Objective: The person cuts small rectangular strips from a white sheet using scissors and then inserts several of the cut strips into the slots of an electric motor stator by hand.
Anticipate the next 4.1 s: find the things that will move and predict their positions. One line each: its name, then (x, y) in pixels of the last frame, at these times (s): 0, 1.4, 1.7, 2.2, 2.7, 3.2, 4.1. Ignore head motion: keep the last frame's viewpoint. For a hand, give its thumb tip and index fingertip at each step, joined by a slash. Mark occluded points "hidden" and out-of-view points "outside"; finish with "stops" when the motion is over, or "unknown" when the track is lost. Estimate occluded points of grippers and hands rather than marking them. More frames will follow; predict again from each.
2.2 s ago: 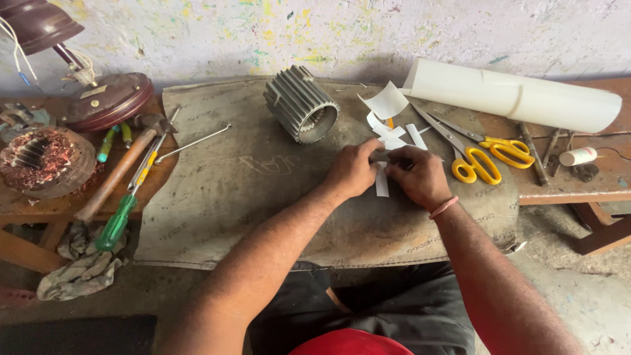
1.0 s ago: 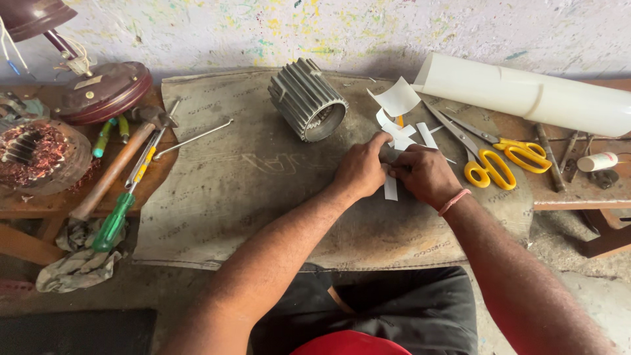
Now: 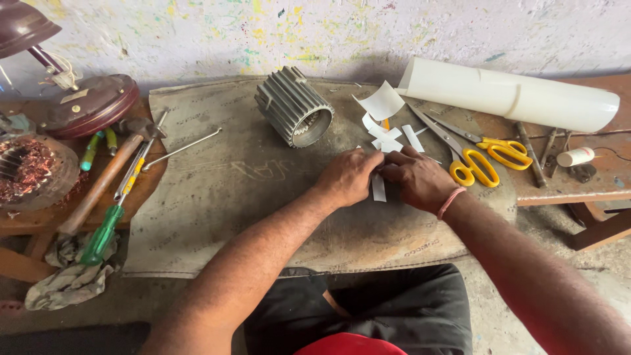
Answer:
narrow white insulation strip: (378, 184) (389, 174) (381, 172) (377, 170) stops
smaller yellow-handled scissors: (482, 142) (465, 204) (461, 191) (453, 170) (451, 173) (441, 187) (443, 190)
left hand: (368, 171)/(376, 163) (369, 163)/(365, 161) (371, 179)/(365, 176) (378, 188)/(365, 176) (378, 190)/(366, 178) (379, 196)/(366, 175) (354, 177)/(370, 155)
right hand: (401, 183)/(382, 175) (410, 175)/(408, 176) (396, 176)/(406, 175) (384, 169)/(391, 165) (386, 167)/(393, 165) (388, 179)/(381, 170) (392, 184)/(376, 171)

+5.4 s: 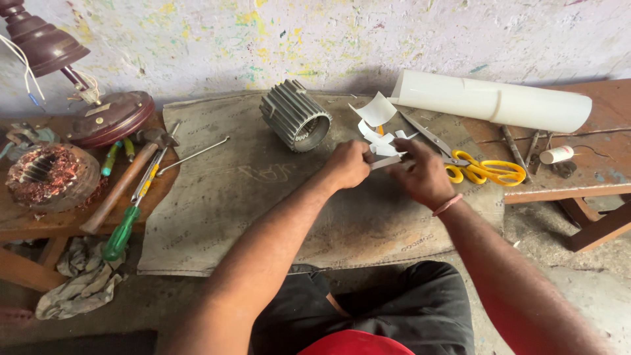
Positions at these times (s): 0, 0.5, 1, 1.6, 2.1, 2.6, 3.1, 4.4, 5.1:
finned grey motor stator: (295, 116) (302, 114) (311, 102) (323, 103) (325, 99) (325, 100) (326, 99) (327, 97) (331, 97)
narrow white insulation strip: (385, 162) (360, 162) (322, 130) hidden hidden hidden hidden hidden hidden
left hand: (366, 165)/(369, 162) (306, 147)/(279, 87) (328, 100)/(321, 78) (340, 92)/(331, 72) (341, 93)/(332, 72) (341, 94)/(331, 71) (343, 95)/(333, 71) (345, 95)/(335, 72) (331, 110)/(342, 85)
right hand: (390, 167)/(395, 146) (369, 165)/(370, 162) (332, 142)/(328, 137) (325, 135)/(319, 125) (324, 134)/(325, 136) (330, 143)/(320, 121) (336, 142)/(323, 121) (322, 133)/(325, 126) (344, 140)/(348, 139)

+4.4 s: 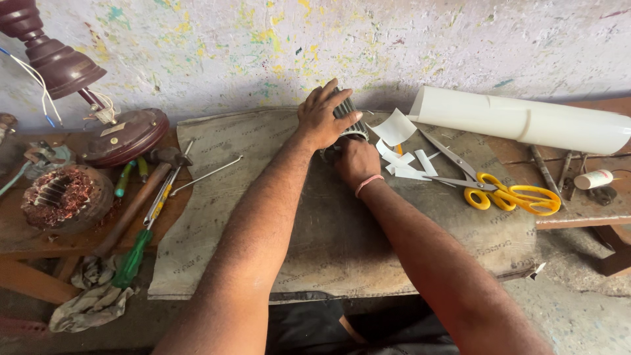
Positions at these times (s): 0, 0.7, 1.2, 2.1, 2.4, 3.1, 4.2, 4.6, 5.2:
finned grey motor stator: (341, 121) (345, 130) (320, 145) stops
narrow white insulation strip: hidden hidden (348, 184) (352, 195) (351, 183) (354, 114) (360, 109) (359, 111) (355, 197)
large yellow-handled scissors: (469, 172) (469, 172) (469, 172) (466, 178) (475, 174) (383, 178) (384, 176) (384, 177) (491, 173)
smaller yellow-handled scissors: (493, 188) (493, 188) (474, 191) (427, 206) stops
left hand: (359, 117)/(349, 92) (346, 134)/(356, 110) (349, 188)/(352, 185) (357, 196)/(357, 201) (356, 184)/(356, 188) (360, 102)/(362, 111) (364, 102)/(362, 111) (365, 103)/(360, 113) (363, 183)/(364, 177)
right hand: (336, 154)/(339, 147) (359, 165)/(363, 164) (469, 190)/(475, 184) (470, 197)/(476, 182) (492, 182)/(489, 165) (392, 220)/(383, 183) (392, 216)/(386, 177) (391, 215)/(386, 177) (498, 193)/(499, 183)

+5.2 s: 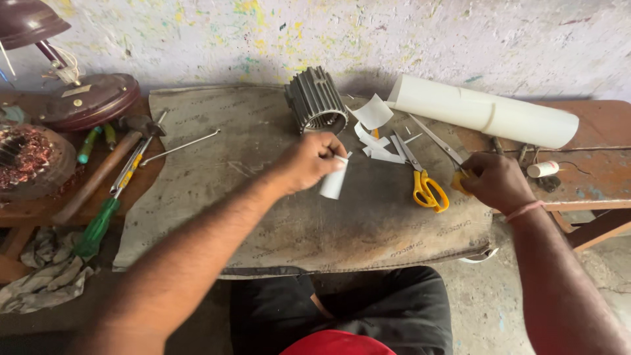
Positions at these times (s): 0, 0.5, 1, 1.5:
narrow white insulation strip: (334, 177) (364, 191) (367, 196) (367, 198)
left hand: (343, 165)/(344, 159) (361, 175)/(361, 173) (362, 183)/(365, 148) (365, 184)/(363, 161)
right hand: (462, 181)/(463, 172) (389, 179)/(389, 171) (369, 184)/(369, 179) (369, 186)/(371, 181)

